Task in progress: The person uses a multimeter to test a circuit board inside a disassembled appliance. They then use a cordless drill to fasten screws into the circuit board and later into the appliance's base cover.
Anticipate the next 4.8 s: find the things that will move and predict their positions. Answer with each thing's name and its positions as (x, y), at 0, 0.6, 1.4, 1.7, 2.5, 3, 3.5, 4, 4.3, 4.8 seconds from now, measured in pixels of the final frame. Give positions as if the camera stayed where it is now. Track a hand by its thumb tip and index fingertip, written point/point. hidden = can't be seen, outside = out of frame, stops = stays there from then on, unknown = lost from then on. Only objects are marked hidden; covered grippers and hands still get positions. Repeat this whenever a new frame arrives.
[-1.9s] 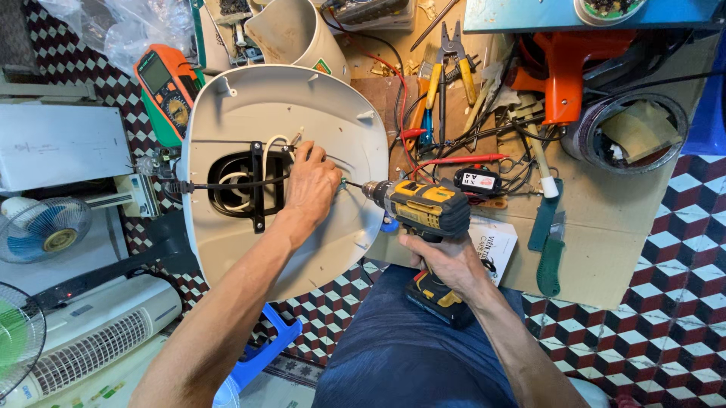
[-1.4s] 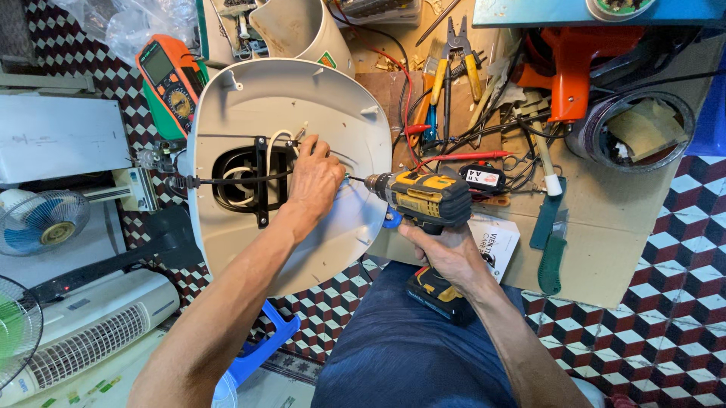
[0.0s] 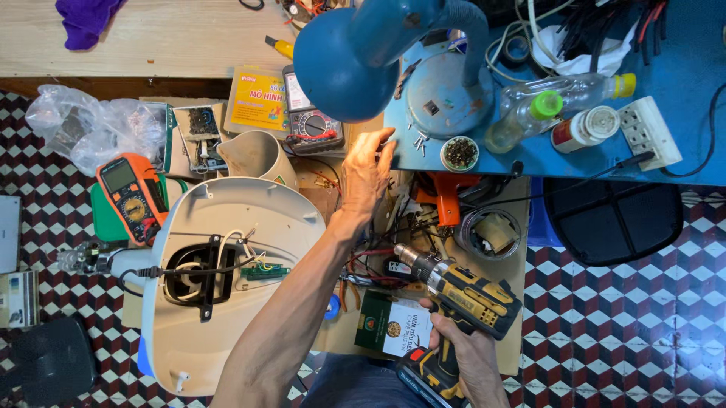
yellow and black cordless drill: (467, 304) (474, 302) (389, 357) (390, 360) (333, 330) (327, 318) (320, 317) (314, 313) (313, 307) (305, 300)
small circuit board screw: hidden hidden (298, 296) (299, 303) (265, 293) hidden hidden hidden hidden hidden
left hand: (392, 144)/(389, 130) (386, 131)/(381, 128) (279, 291)/(291, 291) (282, 297)/(292, 294) (248, 295)/(258, 285) (246, 303)/(253, 289) (261, 296)/(249, 286) (265, 294)/(250, 282) (273, 296)/(247, 287) (281, 310)/(246, 295)
right hand: (433, 317)/(428, 302) (444, 319)/(447, 297) (377, 374)/(378, 345) (378, 378)/(376, 353) (324, 354)/(321, 339) (316, 341)/(311, 328) (311, 340)/(310, 327) (307, 336)/(307, 327) (308, 330)/(305, 319) (303, 325)/(305, 318)

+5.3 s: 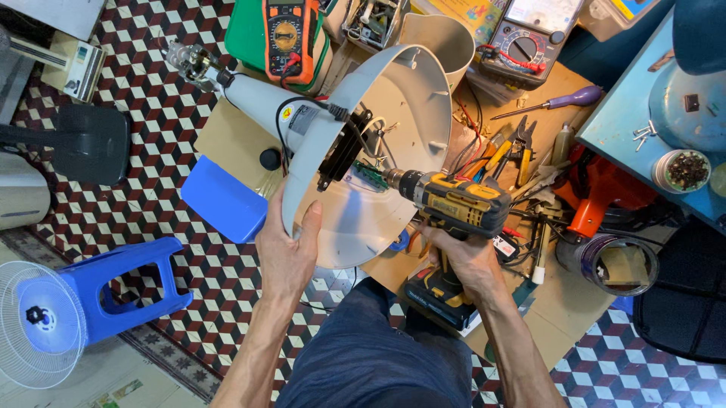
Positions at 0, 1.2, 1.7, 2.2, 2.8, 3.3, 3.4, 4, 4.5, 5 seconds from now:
yellow and black cordless drill: (457, 206) (443, 216) (499, 314) (506, 297) (468, 320) stops
white fan base with stand column: (354, 150) (354, 156) (346, 160) (332, 166) (356, 140) (331, 150) (333, 150) (336, 152) (337, 148) (330, 151)
left hand: (318, 206)/(296, 180) (311, 205)/(293, 171) (304, 205)/(286, 175) (259, 236)/(277, 189) (322, 165)/(350, 162) (329, 169)/(359, 174) (333, 169)/(362, 175) (355, 164)/(383, 173) stops
right hand: (424, 231)/(424, 225) (433, 239)/(437, 229) (470, 320)/(471, 307) (479, 302)/(491, 316) (260, 274)/(286, 231) (279, 259)/(277, 249) (278, 257)/(278, 250) (280, 258)/(277, 245) (284, 255)/(282, 240) (277, 252)/(277, 247)

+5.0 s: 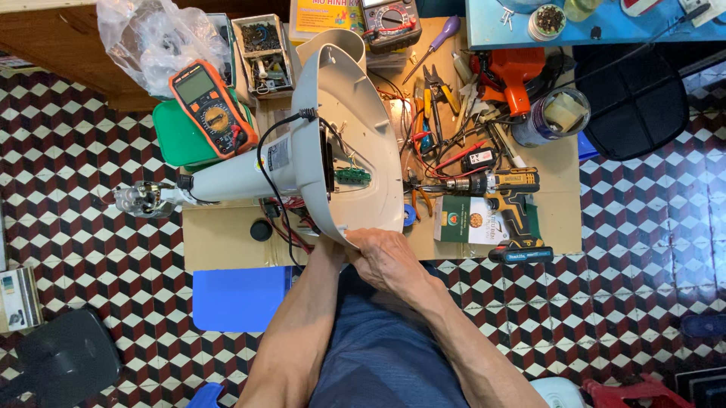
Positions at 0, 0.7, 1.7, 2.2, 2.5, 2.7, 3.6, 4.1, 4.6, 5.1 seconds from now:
left hand: (346, 163)/(371, 161) (346, 163)/(371, 163) (345, 163)/(372, 166) (346, 163)/(374, 167) (342, 167)/(367, 172) (325, 193)/(334, 200) (330, 169)/(301, 147) (475, 201)/(469, 175) (538, 208)/(537, 184) (478, 281)/(476, 285)
right hand: (351, 249)/(349, 245) (356, 253)/(346, 244) (352, 245)/(350, 242) (353, 251)/(348, 246) (357, 252)/(352, 246) (349, 252)/(351, 242) (456, 272)/(445, 236) (665, 279)/(631, 245) outside (638, 224)/(622, 229)

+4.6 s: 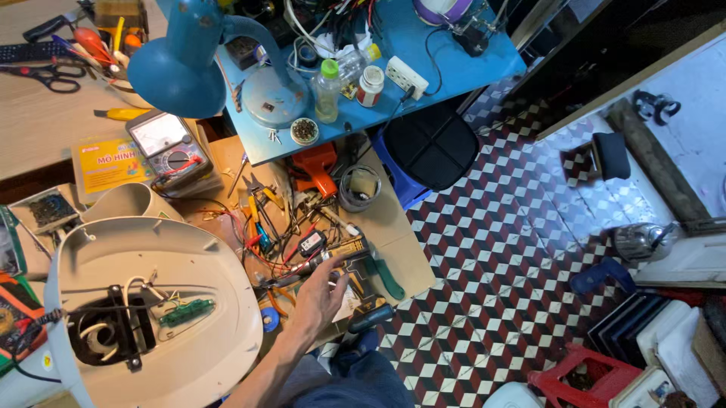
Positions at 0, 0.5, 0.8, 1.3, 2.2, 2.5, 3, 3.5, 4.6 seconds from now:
white fan base with stand column: (147, 317) (147, 317) (147, 317) (147, 317) (147, 317) (147, 317) (9, 386) (26, 352) (20, 349)
black plastic base cover: (431, 147) (431, 147) (407, 172) (354, 266) (273, 349) (186, 332) outside (48, 359) (100, 318)
left hand: (348, 278)/(341, 255) (328, 364)/(334, 366) outside/(315, 397) outside (240, 407)/(224, 381) outside outside (21, 379)/outside (30, 367)/outside
right hand: (559, 374)/(520, 316) (457, 245)/(454, 251) (424, 211)/(428, 214) (415, 285)/(410, 268) (365, 328)/(348, 300) (254, 305)/(253, 294) outside/(6, 379) (176, 299)/(177, 288) (218, 272)/(237, 259)

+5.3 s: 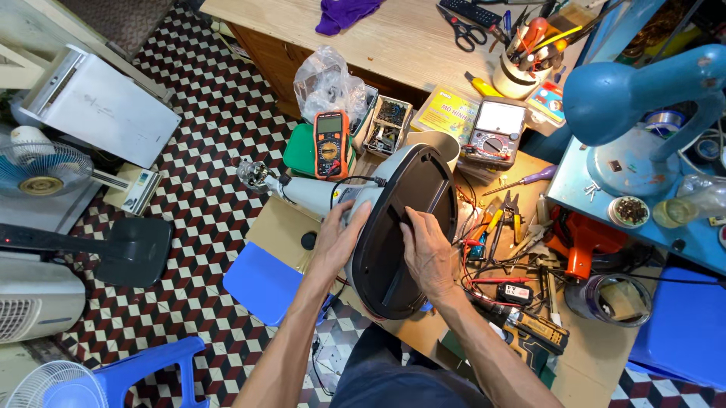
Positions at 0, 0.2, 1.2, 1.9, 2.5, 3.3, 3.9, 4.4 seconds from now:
white fan base with stand column: (346, 204) (337, 205) (352, 206) (364, 215) (302, 201) (266, 184) (257, 185) (255, 166)
black plastic base cover: (403, 232) (396, 236) (403, 228) (415, 240) (376, 217) (349, 208) (334, 202) (337, 202)
left hand: (366, 207)/(355, 200) (378, 188)/(372, 189) (371, 226)/(353, 201) (378, 257)/(347, 232) (343, 251)/(319, 231) (326, 267)/(301, 253) (315, 259)/(286, 253) (318, 267)/(301, 252)
right hand: (405, 228)/(410, 210) (397, 231)/(403, 218) (398, 229)/(406, 220) (416, 203)/(437, 185) (443, 287)/(431, 287) (430, 235)/(422, 228) (346, 181)/(375, 142) (583, 225)/(594, 221)

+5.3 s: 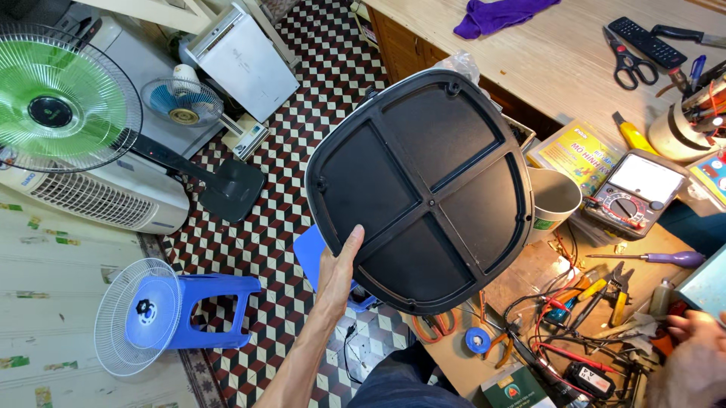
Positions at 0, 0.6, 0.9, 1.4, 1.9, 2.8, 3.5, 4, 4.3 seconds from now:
white fan base with stand column: (315, 181) (305, 159) (307, 172) (318, 182) (331, 185) (383, 206) (380, 192) (392, 199) (392, 198)
black plastic base cover: (422, 193) (381, 204) (387, 224) (394, 234) (399, 233) (427, 253) (444, 269) (446, 275) (441, 275)
small silver screw: hidden hidden (431, 138) (425, 115) (426, 120) hidden hidden hidden hidden
left hand: (357, 231)/(338, 221) (340, 264)/(323, 247) (335, 271)/(324, 269) (342, 279)/(330, 277) (350, 277)/(341, 273) (406, 311)/(394, 289) (453, 216)/(439, 168) (485, 200)/(481, 162) (485, 200)/(482, 163)

